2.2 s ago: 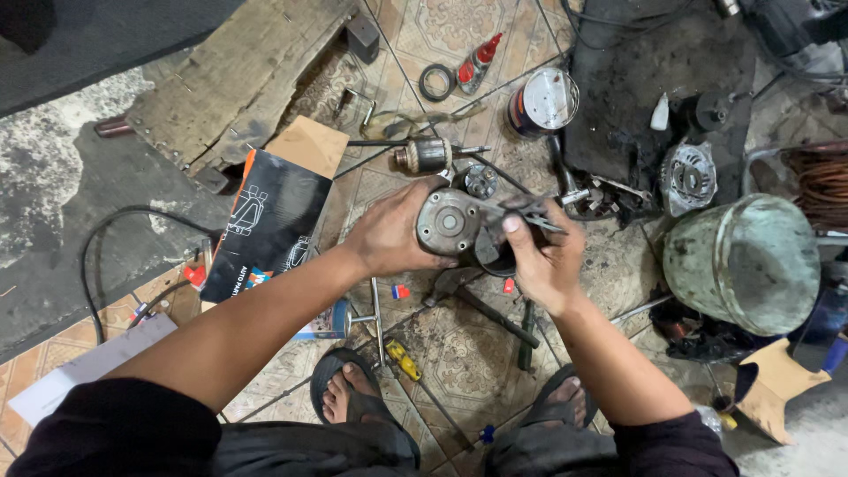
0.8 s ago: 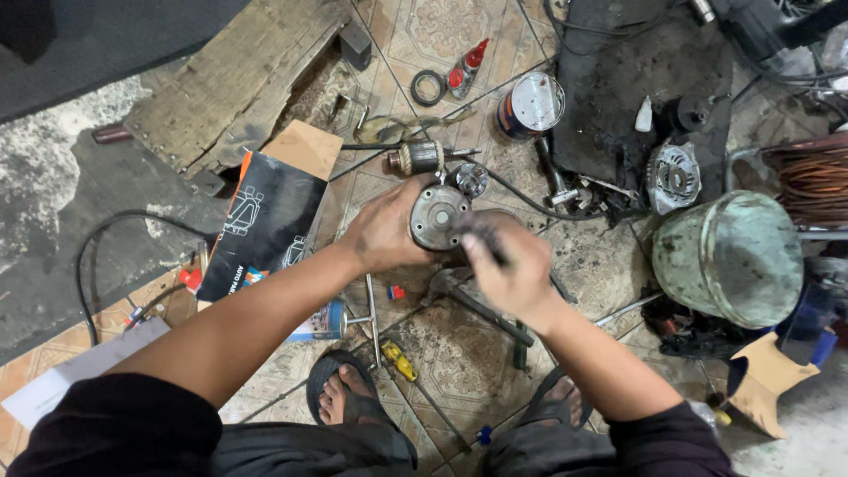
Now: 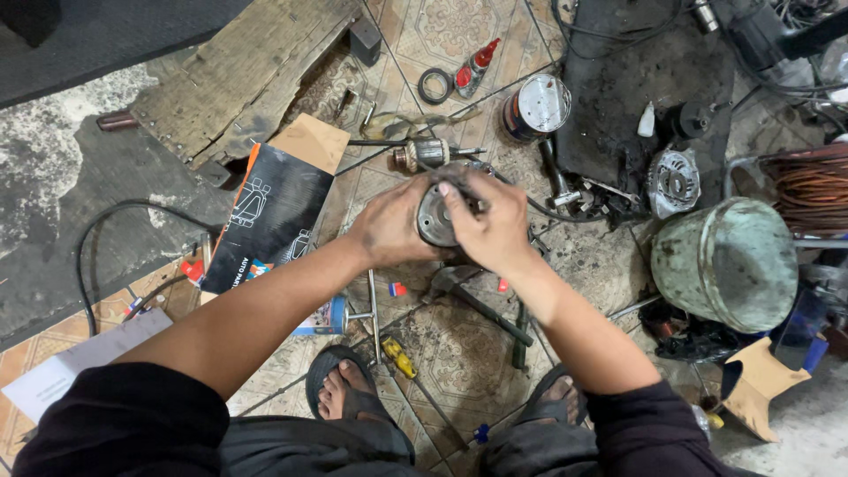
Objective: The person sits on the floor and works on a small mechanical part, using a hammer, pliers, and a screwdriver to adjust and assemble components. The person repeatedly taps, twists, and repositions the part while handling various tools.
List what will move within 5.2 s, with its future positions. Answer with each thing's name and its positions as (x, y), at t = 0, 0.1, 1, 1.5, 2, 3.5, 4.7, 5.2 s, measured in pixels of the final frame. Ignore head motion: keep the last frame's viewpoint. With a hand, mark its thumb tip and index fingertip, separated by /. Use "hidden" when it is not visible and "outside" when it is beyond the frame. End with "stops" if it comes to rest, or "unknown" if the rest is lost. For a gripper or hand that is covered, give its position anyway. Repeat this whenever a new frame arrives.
round metal end cap: (439, 216) (444, 215) (448, 215) (448, 214) (453, 217) (399, 141) (378, 198) (453, 216)
starter motor body with solenoid: hidden hidden (466, 193) (464, 193) (462, 197) (444, 203) stops
metal scissors: (464, 189) (468, 175) (507, 227) (480, 252) (516, 218) hidden (445, 329) (445, 329)
left hand: (448, 253)/(438, 176) (449, 257)/(439, 174) (451, 254)/(443, 173) (447, 251)/(439, 177) (447, 259)/(440, 179) (412, 183)/(379, 108) (389, 233)/(381, 166) (448, 253)/(442, 170)
right hand: (448, 192)/(446, 177) (457, 180)/(452, 168) (503, 230)/(507, 220) (473, 255)/(475, 245) (525, 219)/(523, 211) (469, 268)/(491, 208) (446, 247)/(479, 185) (534, 215)/(540, 189)

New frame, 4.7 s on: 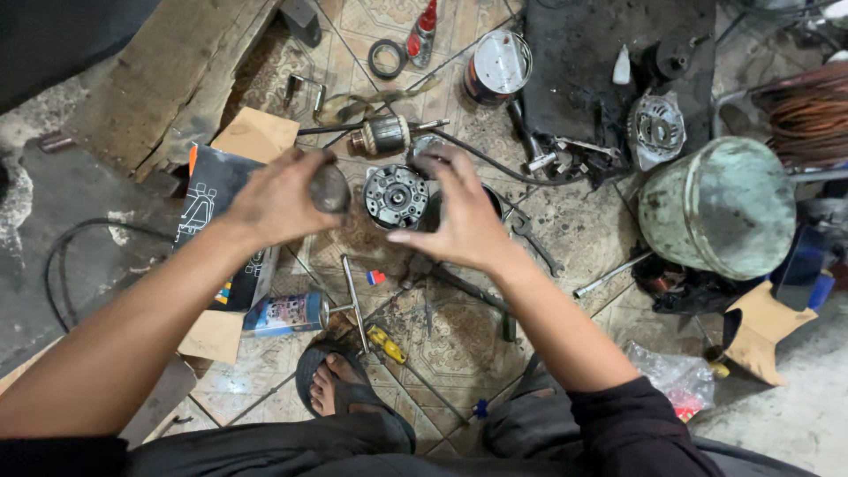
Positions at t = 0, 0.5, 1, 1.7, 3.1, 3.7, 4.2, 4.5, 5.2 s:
round metal end cap: (327, 188) (403, 198) (420, 200) (422, 202) (396, 197) stops
starter motor body with solenoid: (398, 196) (398, 196) (398, 196) (398, 196) (418, 174) (418, 173) (419, 172) (418, 173) (414, 181)
claw hammer: (457, 284) (457, 284) (457, 284) (457, 284) (455, 209) (453, 195) (434, 197) (455, 212) (483, 308)
left hand: (343, 224)/(327, 154) (401, 238)/(383, 150) (424, 234)/(400, 149) (416, 243)/(407, 151) (405, 241)/(383, 151) (403, 237)/(386, 154) (401, 242)/(382, 156) (392, 244)/(377, 154) (389, 157)/(397, 146)
right hand: (398, 232)/(425, 161) (488, 186)/(494, 158) (465, 200)/(471, 175) (474, 197)/(481, 178) (504, 241)/(488, 205) (502, 232)/(494, 202) (477, 224)/(460, 184) (486, 243)/(484, 212) (433, 313)/(414, 302)

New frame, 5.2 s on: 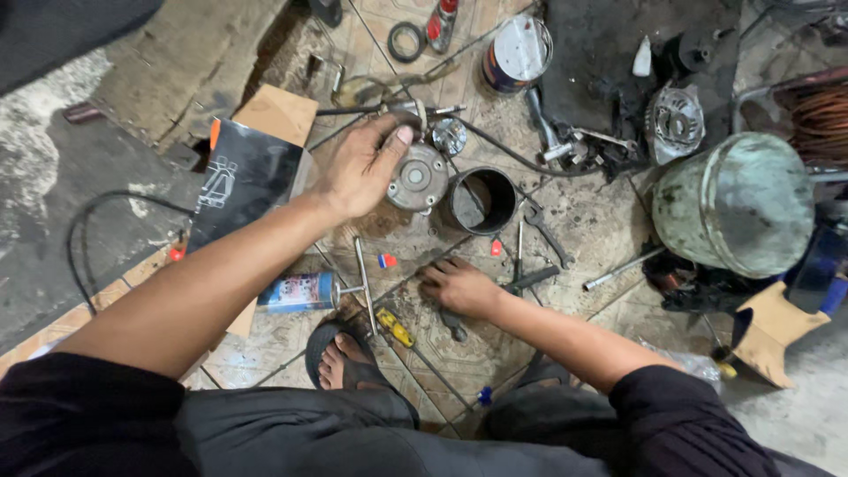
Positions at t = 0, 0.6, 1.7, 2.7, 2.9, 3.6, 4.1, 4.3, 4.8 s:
starter motor body with solenoid: (432, 159) (432, 159) (436, 157) (437, 152) (436, 151) (424, 204) (433, 154) stops
metal scissors: hidden hidden (464, 172) (422, 226) (450, 214) (473, 148) (466, 187) (462, 196) (465, 206)
claw hammer: (493, 291) (499, 310) stops
left hand: (409, 133)/(416, 124) (395, 132)/(402, 121) (405, 228)/(425, 107) (419, 213)/(410, 131) (418, 224)/(410, 133) (448, 159)/(454, 166) (413, 234)/(407, 127) (411, 222)/(414, 142) (408, 222)/(407, 139)
right hand: (442, 297)/(423, 286) (449, 294)/(440, 277) (457, 187)/(472, 184) (447, 242)/(437, 207) (446, 221)/(450, 199) (512, 159)/(501, 127) (461, 195)/(470, 185) (452, 199)/(464, 187) (447, 200)/(457, 205)

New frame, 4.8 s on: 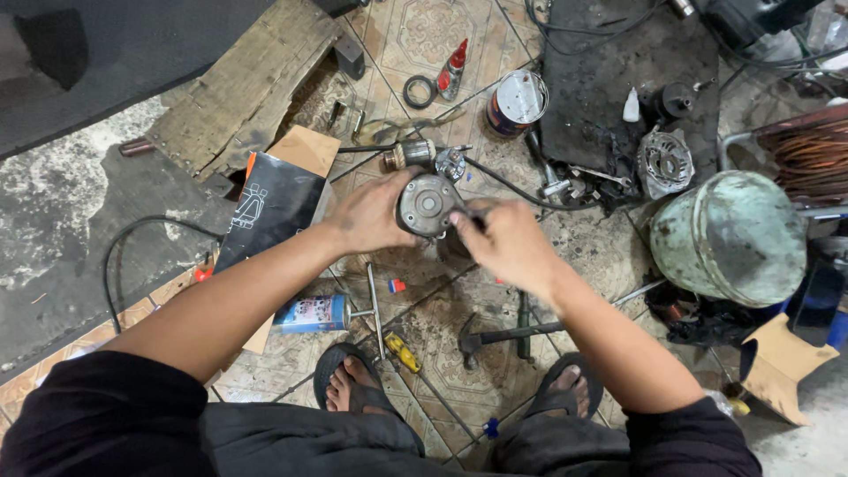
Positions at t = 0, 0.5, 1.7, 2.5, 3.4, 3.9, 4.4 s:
round metal end cap: (428, 204) (428, 203) (431, 194) (445, 192) (439, 211) stops
metal scissors: (470, 216) (445, 233) (505, 193) (460, 245) (431, 268) stops
long thin metal bolt: hidden hidden hidden hidden (539, 222) (505, 112) (489, 165)
left hand: (419, 242)/(420, 169) (420, 241)/(420, 167) (425, 243)/(423, 163) (440, 243)/(432, 166) (427, 171)/(419, 144) (495, 191)/(490, 153) (408, 167)/(404, 151)
right hand: (455, 219)/(464, 224) (446, 236)/(448, 225) (505, 191)/(504, 206) (462, 245)/(468, 234) (527, 215)/(543, 210) (527, 130)/(548, 115) (511, 178)/(483, 168)

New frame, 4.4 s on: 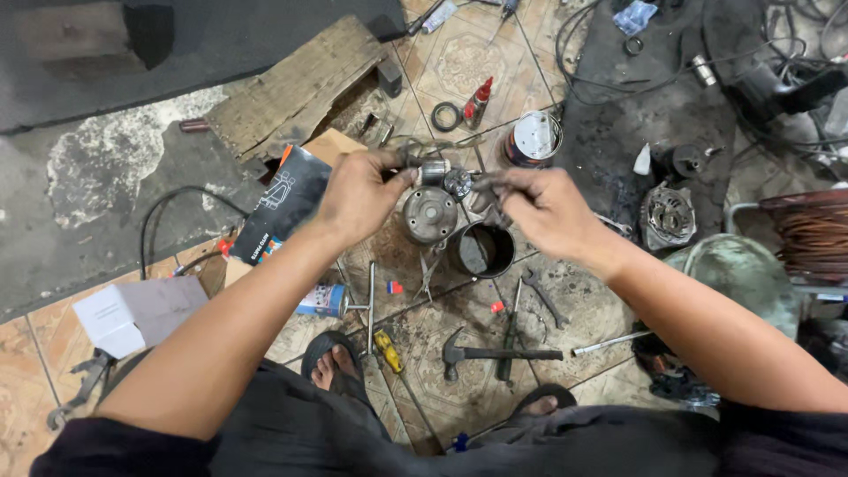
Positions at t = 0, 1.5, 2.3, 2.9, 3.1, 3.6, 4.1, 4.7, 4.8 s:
left hand: (414, 174)/(413, 161) (418, 199)/(418, 187) stops
right hand: (497, 196)/(475, 185) (451, 243)/(448, 218) (448, 251)/(453, 218) (455, 243)/(452, 222) (450, 246)/(451, 218) (455, 246)/(446, 221) (448, 248)/(450, 218) (447, 228)/(446, 210) (451, 225)/(449, 207)

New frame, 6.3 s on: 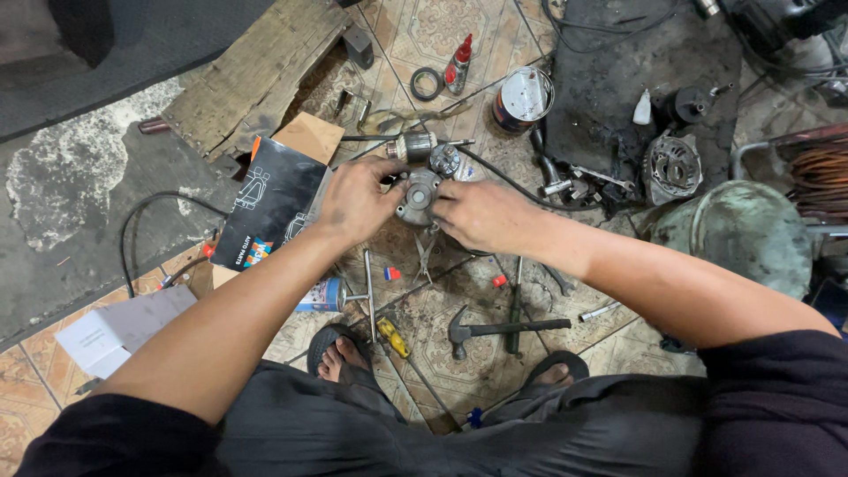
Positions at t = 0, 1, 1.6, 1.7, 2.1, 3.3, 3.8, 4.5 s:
round metal end cap: (419, 196) (424, 211) (413, 196) (405, 190) (370, 139) (373, 146) (396, 188) (404, 199)
starter motor body with solenoid: (436, 174) (436, 174) (433, 185) (432, 184) (399, 177) (401, 176) (420, 193) (413, 222)
long thin metal bolt: hidden (423, 152) (463, 152) (461, 149) (447, 140) (444, 148) (458, 167) (477, 128)
left hand: (408, 186)/(408, 167) (437, 165)/(433, 132) (452, 214)/(394, 181) (439, 218)/(385, 172) (402, 180)/(379, 126) (408, 190)/(361, 136) (428, 220)/(382, 181) (344, 210)/(334, 160)
right hand: (440, 228)/(442, 215) (432, 179)/(426, 159) (452, 188)/(438, 146) (449, 195)/(444, 147) (429, 182)/(431, 139) (428, 194)/(433, 159) (446, 210)/(438, 167) (475, 144)/(468, 139)

